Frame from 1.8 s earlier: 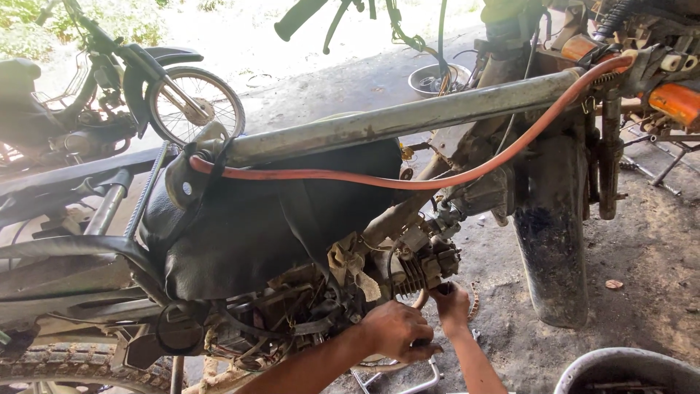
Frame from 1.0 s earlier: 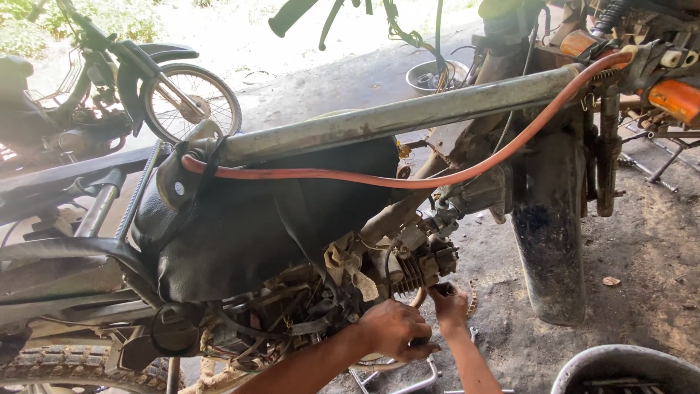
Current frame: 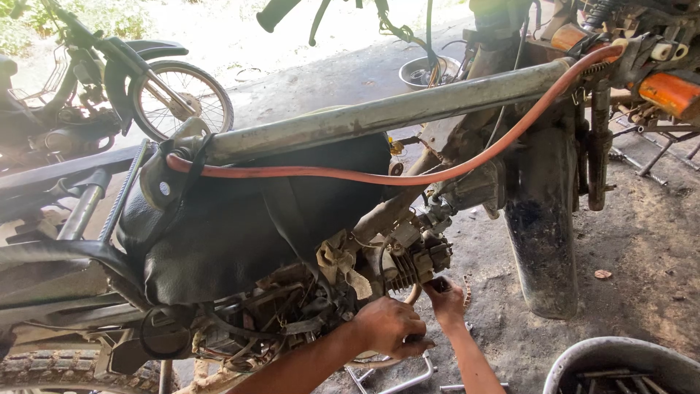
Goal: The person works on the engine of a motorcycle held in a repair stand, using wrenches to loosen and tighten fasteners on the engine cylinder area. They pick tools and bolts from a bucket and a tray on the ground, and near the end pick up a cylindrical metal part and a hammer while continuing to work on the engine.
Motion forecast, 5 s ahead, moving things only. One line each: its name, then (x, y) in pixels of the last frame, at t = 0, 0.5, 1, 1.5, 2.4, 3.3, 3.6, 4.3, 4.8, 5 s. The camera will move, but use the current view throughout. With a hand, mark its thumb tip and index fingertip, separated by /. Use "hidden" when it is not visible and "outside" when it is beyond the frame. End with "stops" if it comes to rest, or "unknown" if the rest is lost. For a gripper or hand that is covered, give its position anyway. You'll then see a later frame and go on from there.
short silver socket wrench: hidden (447, 291) (439, 276) (433, 277) (423, 278) (424, 298) (428, 291) (439, 293) (437, 286) (435, 281)
left hand: (427, 347)/(412, 337) (421, 349)/(406, 339) (414, 350)/(408, 336) (414, 349)/(410, 333) (420, 357)/(407, 340) (411, 363)/(411, 336) stops
right hand: (423, 284)/(426, 289) (439, 281)/(439, 287) (443, 267)/(426, 278) (440, 284)/(423, 279) (423, 271)/(419, 273) (419, 300)/(419, 289) (444, 288)/(427, 288) (429, 287)/(422, 285) (449, 281)/(434, 284) (446, 272)/(433, 277)

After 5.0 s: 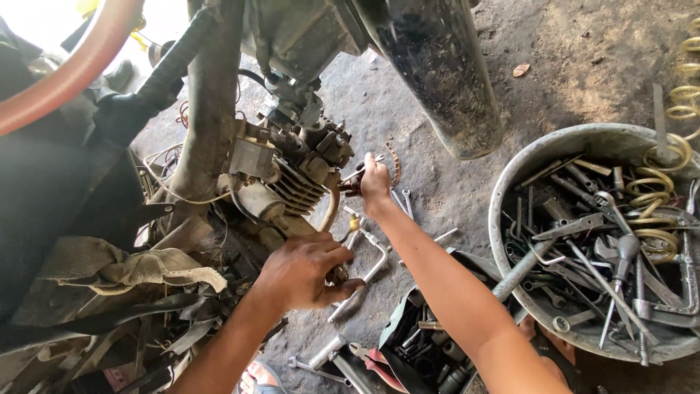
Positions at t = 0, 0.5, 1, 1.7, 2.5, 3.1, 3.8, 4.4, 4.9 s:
short silver socket wrench: (362, 170) (349, 170) (363, 166) (363, 177) (334, 218) (349, 186) (348, 179) stops
right hand: (369, 153)/(358, 167) (350, 159)/(349, 165) (358, 166)/(353, 167) (385, 162)/(367, 172) (337, 227)/(334, 221) (347, 191)/(344, 186) (340, 183)/(347, 182) (335, 181)/(344, 179) (335, 182)/(341, 177)

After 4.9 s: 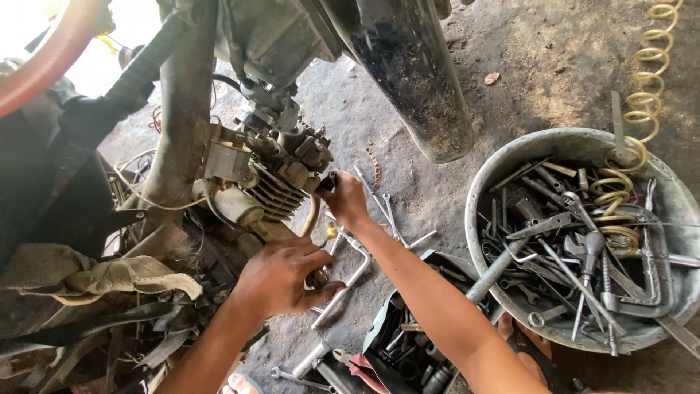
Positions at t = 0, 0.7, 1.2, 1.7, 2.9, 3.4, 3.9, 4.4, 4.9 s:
short silver socket wrench: (327, 183) (328, 184) (327, 184) (324, 188) (322, 186) (320, 190) (321, 188) (346, 217) (371, 247)
left hand: (338, 290)/(329, 266) (342, 290)/(328, 269) (343, 288)/(331, 266) (343, 287)/(327, 269) (344, 290)/(324, 273) (343, 291)/(322, 273) (343, 292)/(317, 278) stops
right hand: (316, 190)/(322, 186) (317, 192)/(324, 186) (316, 191)/(321, 188) (317, 193)/(323, 187) (318, 197)/(323, 183) (320, 196)/(322, 188) (321, 196)/(322, 189) (377, 214)/(384, 214) (398, 222)/(397, 222)

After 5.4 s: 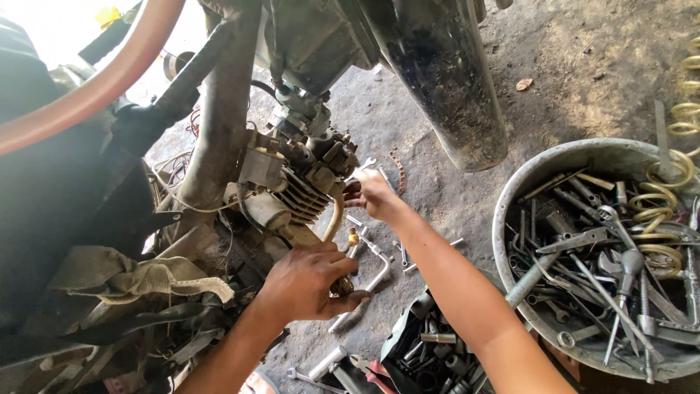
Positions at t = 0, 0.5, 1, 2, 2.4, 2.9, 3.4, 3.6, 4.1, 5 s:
left hand: (365, 299)/(346, 276) (364, 302)/(342, 283) (366, 304)/(345, 281) (360, 300)/(338, 278) (357, 300)/(337, 277) (361, 297)/(341, 284) (360, 311)/(344, 289) stops
right hand: (355, 174)/(349, 182) (334, 163)/(332, 165) (347, 173)/(340, 179) (374, 150)/(366, 161) (355, 172)/(351, 182) (348, 184)/(343, 189) (348, 173)/(344, 177) (346, 174)/(342, 178) (354, 164)/(347, 163) (345, 179)/(342, 187)

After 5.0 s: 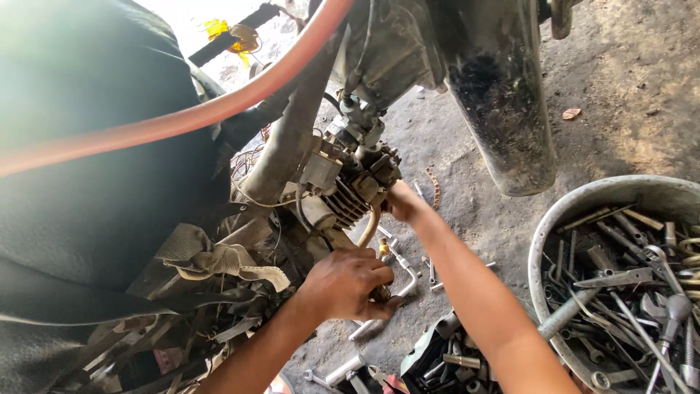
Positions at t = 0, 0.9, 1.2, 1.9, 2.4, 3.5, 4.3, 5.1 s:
right hand: (378, 175)/(374, 182) (386, 183)/(383, 198) (375, 181)/(373, 187) (374, 167)/(363, 178) (397, 177)/(389, 184) (373, 183)/(369, 191) (391, 180)/(383, 186) (373, 177)/(370, 186)

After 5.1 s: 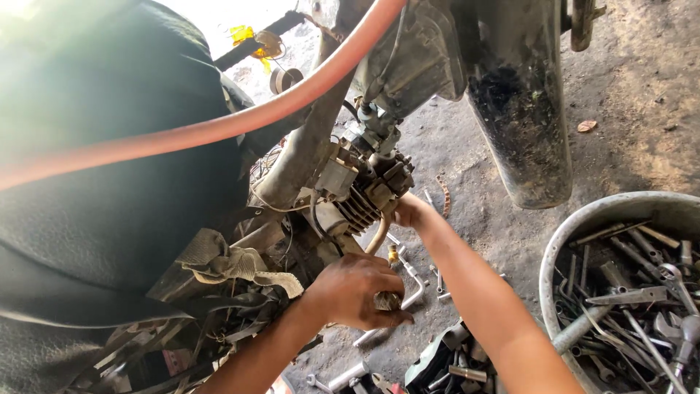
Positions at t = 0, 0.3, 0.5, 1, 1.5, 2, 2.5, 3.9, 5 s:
right hand: (384, 184)/(380, 193) (382, 189)/(378, 194) (395, 191)/(389, 201) (387, 189)/(385, 202) (382, 190)/(382, 196) (400, 194)/(390, 205) (384, 187)/(380, 193) (383, 183)/(380, 191) (378, 188)/(373, 192)

